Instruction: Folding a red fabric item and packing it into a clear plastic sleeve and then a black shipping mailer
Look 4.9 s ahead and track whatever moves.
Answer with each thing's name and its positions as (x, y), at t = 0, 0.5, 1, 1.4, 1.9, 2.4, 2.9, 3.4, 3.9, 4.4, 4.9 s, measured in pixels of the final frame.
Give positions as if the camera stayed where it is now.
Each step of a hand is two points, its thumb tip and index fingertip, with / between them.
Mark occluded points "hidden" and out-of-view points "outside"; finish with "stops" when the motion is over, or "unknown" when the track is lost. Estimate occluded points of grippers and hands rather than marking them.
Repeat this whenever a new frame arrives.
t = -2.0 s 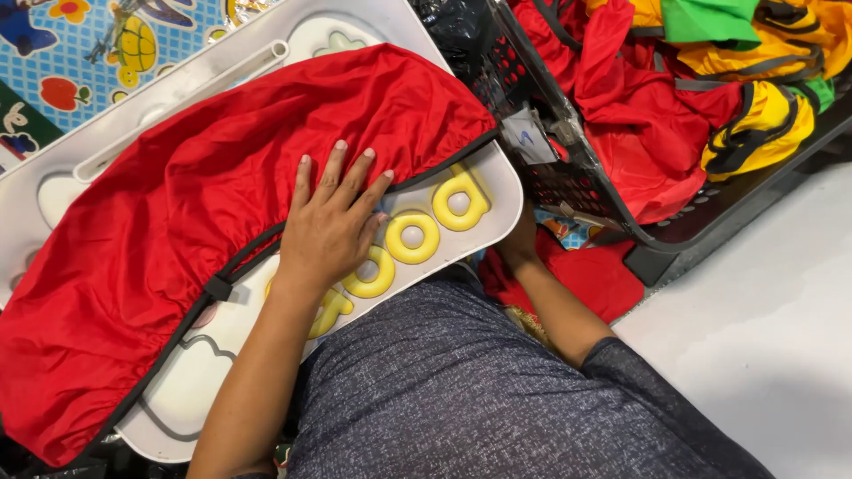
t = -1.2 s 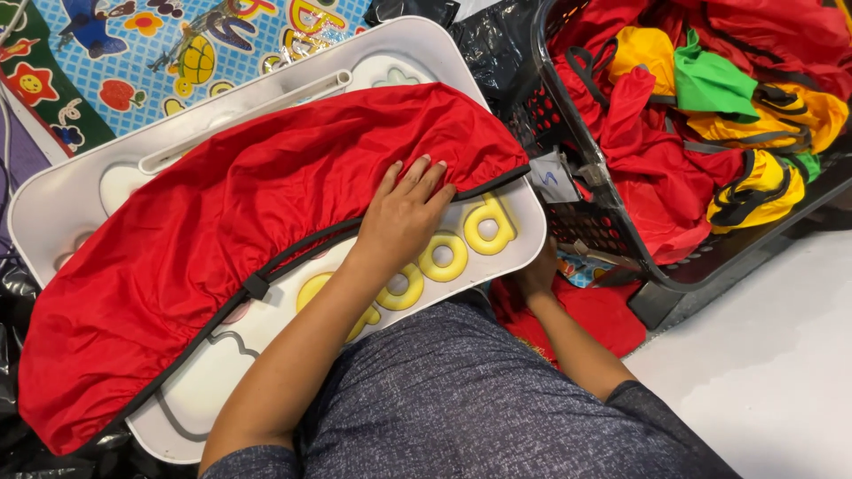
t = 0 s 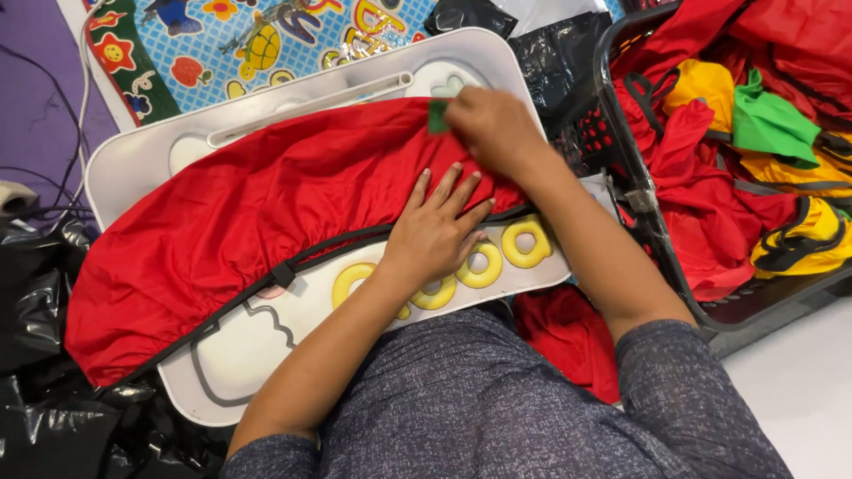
red fabric cover with black trim: (286, 200) (286, 200) (286, 200) (286, 200) (286, 200) (286, 200) (327, 186) (342, 172) (327, 174) stops
small green scouring pad: (441, 117) (491, 49) (494, 137) (454, 117) (373, 132) (332, 63) (245, 155) (161, 205) (504, 236) (568, 248) (577, 278)
left hand: (486, 234)/(488, 205) (487, 233)/(497, 197) (489, 239)/(494, 203) (406, 254)/(392, 212) (422, 265)/(399, 206) (413, 255)/(407, 219) (109, 326)/(92, 321) (124, 321)/(123, 325) (133, 350)/(94, 322) (133, 366)/(94, 340) (127, 368)/(84, 329)
right hand: (466, 118)/(458, 115) (504, 67)/(503, 64) (514, 142)/(512, 135) (458, 128)/(461, 109) (393, 115)/(390, 103) (342, 73)/(345, 57) (259, 162)/(255, 147) (187, 208)/(178, 203) (511, 241)/(506, 220) (583, 250)/(590, 237) (602, 285)/(595, 278)

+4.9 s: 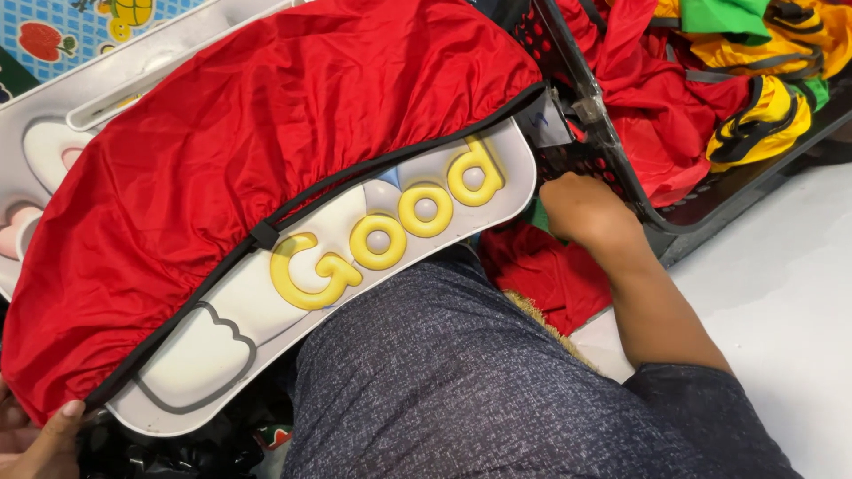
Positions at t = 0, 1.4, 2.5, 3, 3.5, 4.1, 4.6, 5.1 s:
red fabric cover with black trim: (246, 144) (215, 158) (246, 151) (262, 157) (249, 170) (299, 141) (293, 142) (288, 128)
left hand: (73, 401)/(9, 370) (90, 391)/(42, 398) (203, 271)/(214, 261) (207, 288)/(217, 279) (192, 325)/(164, 277) outside outside outside
right hand: (567, 216)/(559, 209) (510, 108)/(503, 76) (260, 288)/(234, 281) (331, 194)/(320, 141) (353, 128)/(343, 69) (341, 153)/(329, 87) (346, 147)/(323, 78) (319, 152)/(304, 78)

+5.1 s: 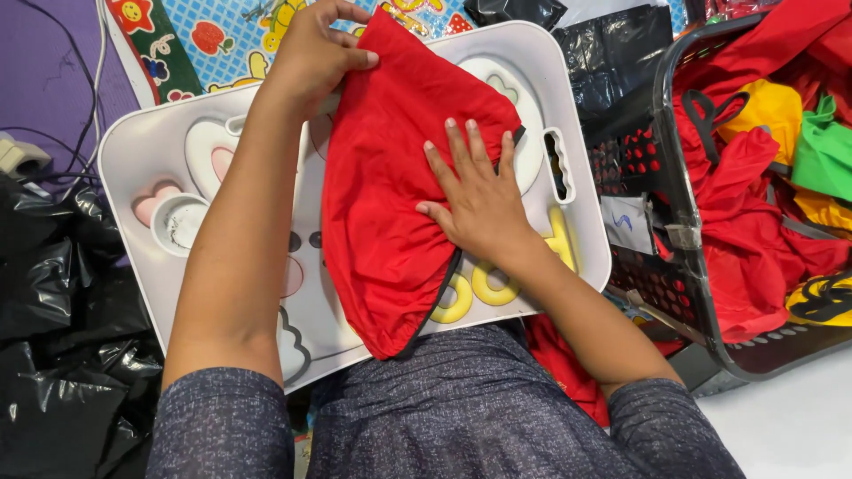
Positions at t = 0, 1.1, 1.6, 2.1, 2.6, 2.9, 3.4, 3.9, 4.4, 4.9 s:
red fabric cover with black trim: (399, 180) (426, 155) (424, 163) (424, 172) (426, 159) (424, 162) (415, 150) (412, 154) (410, 151) (407, 148)
left hand: (378, 59)/(371, 24) (390, 273)/(395, 225) (401, 305)/(405, 268) (407, 310)/(407, 278) (399, 245)/(398, 231) (393, 231)/(400, 214) (397, 222)/(400, 210) (380, 238)/(381, 206) (363, 223)/(373, 216) (373, 233)/(376, 210)
right hand: (417, 204)/(426, 141) (415, 257)/(409, 201) (448, 352)/(432, 287) (442, 345)/(431, 295) (458, 274)/(452, 224) (458, 226)/(461, 193) (434, 273)/(438, 225) (456, 203)/(460, 181) (456, 202)/(460, 201) (448, 269)/(453, 189)

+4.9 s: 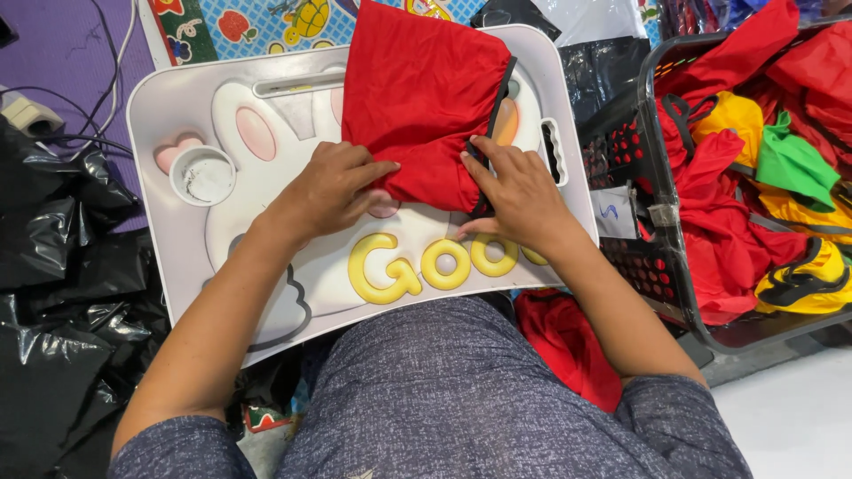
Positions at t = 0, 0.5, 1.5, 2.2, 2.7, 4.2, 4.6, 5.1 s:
red fabric cover with black trim: (423, 112) (417, 101) (402, 150) (402, 125) (376, 105) (413, 101) (417, 105) (422, 108)
left hand: (385, 190)/(389, 169) (373, 185)/(384, 157) (340, 163)/(341, 130) (375, 108)/(363, 81) (405, 193)/(424, 145) (419, 173)/(418, 179) (406, 188)/(410, 174) (401, 181)/(403, 176)
right hand: (452, 231)/(462, 152) (460, 217)/(455, 145) (460, 159)/(474, 133) (439, 160)/(460, 129) (427, 185)/(436, 144) (426, 168)/(442, 147) (454, 110)/(469, 86) (406, 124)/(388, 87)

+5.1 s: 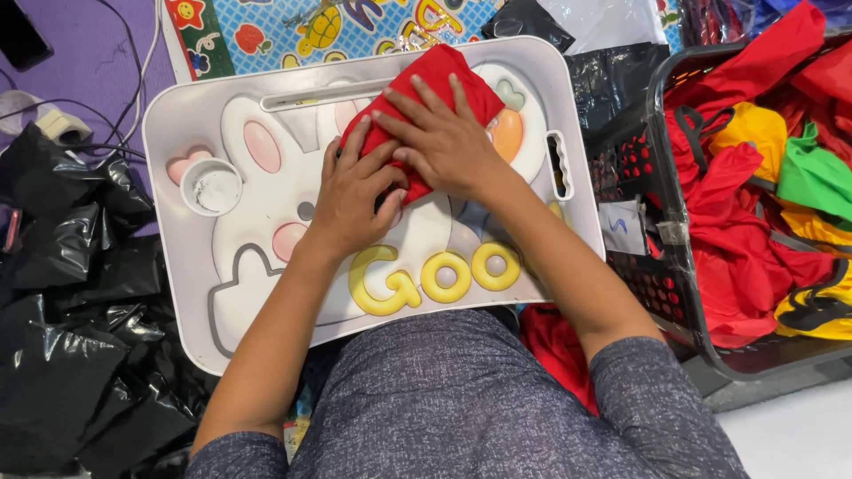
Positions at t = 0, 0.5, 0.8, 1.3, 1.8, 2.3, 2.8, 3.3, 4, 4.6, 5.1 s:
red fabric cover with black trim: (419, 122) (409, 132) (409, 135) (412, 128) (396, 141) (402, 140) (391, 136) (395, 135) (392, 153) (394, 150) (396, 162)
left hand: (399, 195)/(401, 190) (408, 196)/(372, 133) (388, 169)/(369, 138) (379, 179)/(354, 144) (338, 228)/(338, 161) (372, 144)/(369, 130) (367, 139)/(353, 126) (391, 200)/(387, 121) (352, 119)/(336, 110) (418, 170)/(406, 118) (425, 187)/(418, 123)
right hand: (404, 138)/(387, 102) (420, 123)/(411, 82) (422, 122)/(412, 79) (403, 220)/(400, 136) (392, 219)/(382, 181) (424, 152)/(426, 110) (409, 158)/(400, 123) (411, 204)/(398, 120) (434, 123)/(446, 75) (419, 133)/(434, 88) (410, 169)/(421, 120)

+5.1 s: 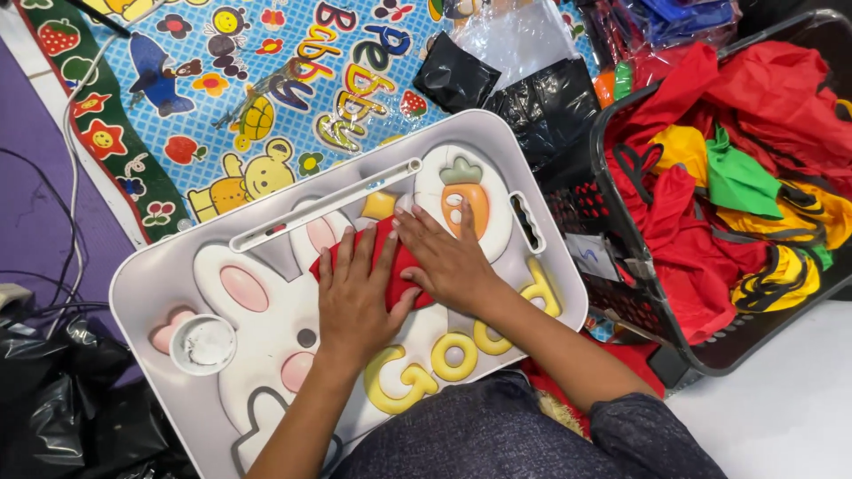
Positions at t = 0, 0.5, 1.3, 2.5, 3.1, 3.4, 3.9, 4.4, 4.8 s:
red fabric cover with black trim: (379, 266) (384, 267) (384, 267) (384, 267) (396, 266) (394, 264) (451, 266) (456, 292) (480, 277)
clear plastic sleeve: hidden (530, 29) (359, 104) (302, 265) (289, 353) (269, 395) (263, 472) stops
left hand: (416, 288)/(395, 234) (414, 287)/(395, 235) (410, 282)/(389, 230) (378, 342)/(370, 262) (285, 293)/(293, 271) (231, 343)/(213, 325) (215, 387)/(170, 414) (454, 330)/(400, 292) (460, 358)/(413, 314)
right hand: (398, 275)/(394, 223) (502, 42)/(493, 44) (402, 119)/(395, 108) (421, 201)/(430, 200) (405, 271)/(416, 238) (408, 268)/(444, 200) (461, 277)/(481, 250) (504, 342)/(494, 265) (499, 282)/(512, 259)

